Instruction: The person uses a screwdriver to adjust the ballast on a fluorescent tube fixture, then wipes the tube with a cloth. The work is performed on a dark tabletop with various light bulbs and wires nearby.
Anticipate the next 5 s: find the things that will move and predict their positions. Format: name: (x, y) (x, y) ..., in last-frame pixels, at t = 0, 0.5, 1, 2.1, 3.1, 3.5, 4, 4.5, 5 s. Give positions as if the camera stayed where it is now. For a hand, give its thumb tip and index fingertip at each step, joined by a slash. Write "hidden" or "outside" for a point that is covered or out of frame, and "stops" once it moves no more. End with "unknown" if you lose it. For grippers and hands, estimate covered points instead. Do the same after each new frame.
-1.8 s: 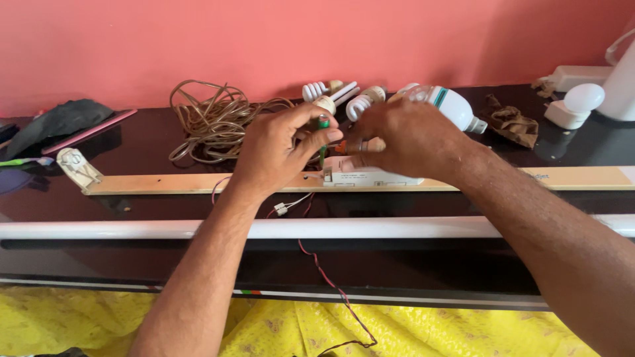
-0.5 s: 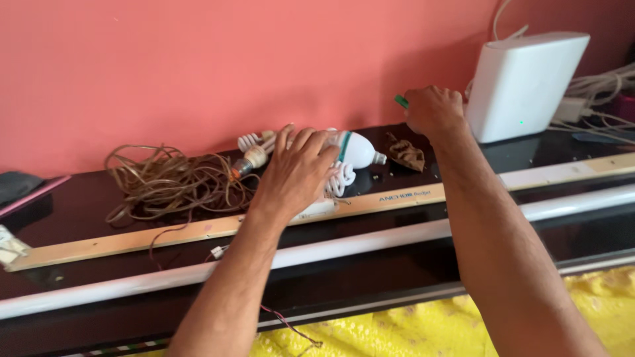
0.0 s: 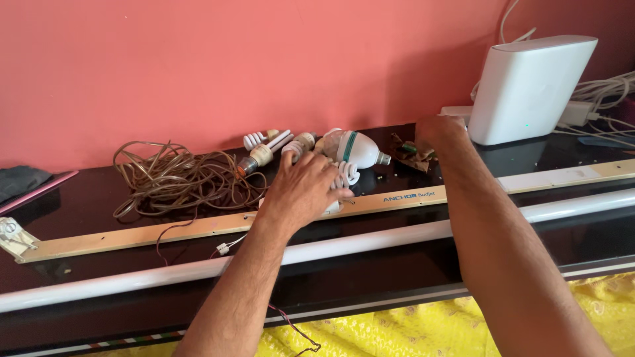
green screwdriver: (411, 149) (411, 151) (426, 158) stops
white fluorescent tube: (322, 249) (322, 249) (322, 249) (323, 244) (307, 223) (302, 220) (306, 222) (310, 223) (316, 223)
left hand: (347, 200)/(331, 181) (348, 217)/(341, 185) (354, 221)/(344, 183) (339, 209)/(325, 179) (289, 208)/(310, 181) (271, 199)/(288, 179) (275, 195)/(290, 171) (365, 235)/(358, 204) (365, 238)/(358, 211)
right hand: (422, 157)/(426, 143) (424, 159)/(425, 140) (406, 146)/(412, 128) (362, 251)/(354, 226) (324, 233)/(324, 211) (313, 232)/(318, 208) (377, 225)/(372, 199) (405, 224)/(398, 197) (405, 187)/(410, 178)

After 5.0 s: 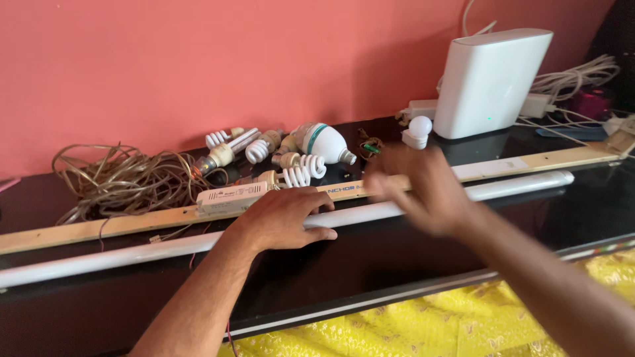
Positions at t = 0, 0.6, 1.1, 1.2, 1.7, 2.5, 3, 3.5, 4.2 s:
brown cloth: (369, 145) (369, 145) (369, 145) (369, 145) (369, 145) (371, 148) (375, 143) (360, 227) (363, 227)
left hand: (331, 239)/(324, 213) (334, 238)/(327, 213) (327, 233)/(328, 208) (328, 236)/(326, 211) (332, 239)/(323, 212) (331, 242)/(319, 216) (325, 237)/(317, 215) (328, 241)/(319, 211) (295, 252)/(284, 224)
right hand: (364, 187)/(370, 177) outside (370, 321)/(355, 296) (347, 209)/(345, 199) (388, 162)/(385, 144) (378, 150)/(381, 139) (385, 136)/(377, 130) (386, 201)/(376, 193) (376, 229)/(371, 197)

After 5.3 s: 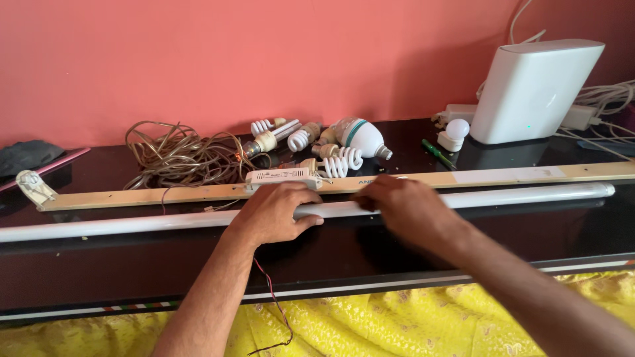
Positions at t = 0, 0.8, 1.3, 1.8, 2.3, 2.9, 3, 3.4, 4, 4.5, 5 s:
brown cloth: (365, 201) (407, 189) (414, 190) (350, 200) (419, 190) (423, 192) (419, 192) (421, 193) (544, 180) (449, 188) (541, 191)
white fluorescent tube: (308, 211) (307, 212) (307, 211) (309, 210) (308, 213) (347, 206) (345, 207) (348, 209) (348, 207) stops
left hand: (318, 223)/(316, 206) (318, 221)/(313, 207) (316, 221)/(312, 209) (316, 221)/(312, 203) (315, 224)/(310, 207) (416, 213)/(408, 177) (418, 218)/(406, 183) (416, 221)/(399, 192) (415, 217)/(405, 197) (414, 215)/(406, 203) (415, 213)/(407, 206)
right hand: (382, 204)/(363, 199) (407, 199)/(405, 191) (418, 202)/(415, 193) (354, 213)/(344, 199) (429, 206)/(423, 195) (432, 206)/(431, 193) (433, 207)/(432, 194) (431, 209)/(423, 189) (564, 190)/(551, 172) (476, 213)/(457, 194) (567, 210)/(552, 182)

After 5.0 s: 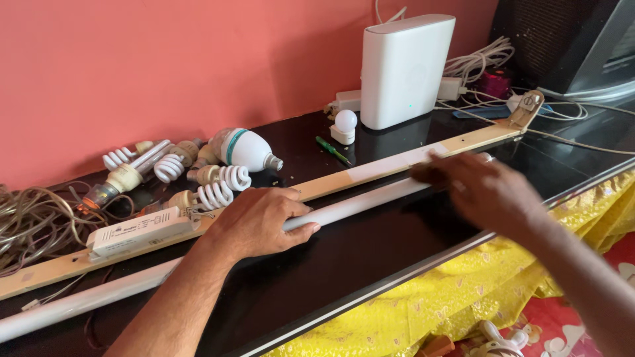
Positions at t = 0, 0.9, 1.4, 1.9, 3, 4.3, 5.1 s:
brown cloth: (427, 174) (407, 197) (431, 191) (323, 199) (448, 154) (380, 188) (439, 161)
left hand: (313, 229)/(306, 222) (313, 226)/(305, 210) (313, 226)/(308, 205) (311, 232)/(304, 212) (320, 226)/(311, 209) (326, 236)/(336, 202) (326, 236)/(340, 201)
right hand: (452, 187)/(435, 162) (415, 209)/(417, 190) (447, 199)/(440, 186) (355, 215)/(330, 202) (480, 172)/(445, 152) (429, 207)/(385, 186) (471, 182)/(436, 163)

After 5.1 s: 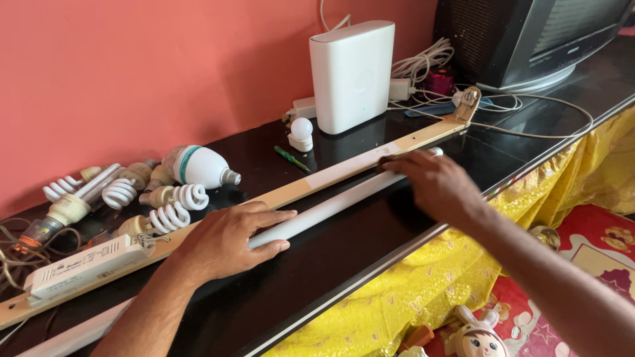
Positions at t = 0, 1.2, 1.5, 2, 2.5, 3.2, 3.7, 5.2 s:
brown cloth: (389, 163) (406, 158) (405, 160) (441, 122) (411, 129) (459, 180) (414, 150) (398, 162)
right hand: (419, 180)/(387, 165) (399, 199)/(392, 180) (424, 176)/(412, 166) (446, 117)/(438, 110) (412, 140)/(404, 126) (447, 170)/(440, 154) (417, 153)/(411, 138) (402, 169)/(392, 160)

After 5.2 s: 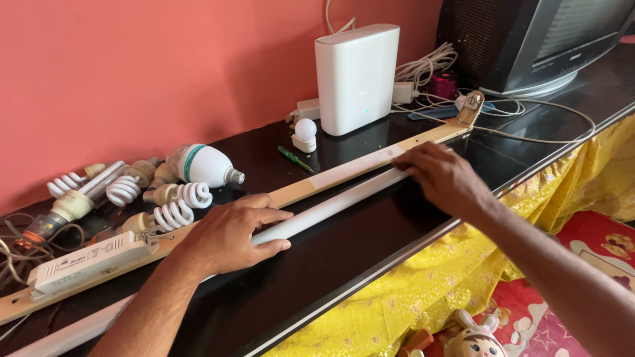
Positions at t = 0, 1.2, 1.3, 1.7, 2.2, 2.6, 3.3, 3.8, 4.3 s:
brown cloth: (403, 165) (370, 181) (365, 184) (420, 159) (344, 193) (280, 221) (384, 164) (286, 212) (301, 212)
left hand: (286, 248)/(291, 215) (284, 244)/(290, 218) (284, 245)/(291, 218) (284, 245)/(287, 220) (283, 244)/(288, 214) (279, 251)/(282, 174) (281, 256)/(290, 190) (281, 253)/(283, 178) (292, 251)/(289, 199)
right hand: (407, 171)/(397, 162) (380, 192)/(364, 177) (378, 199)/(360, 184) (427, 168)/(413, 154) (356, 204)/(338, 188) (304, 229)/(287, 217) (389, 163)/(378, 157) (301, 217)/(287, 193) (317, 228)/(307, 188)

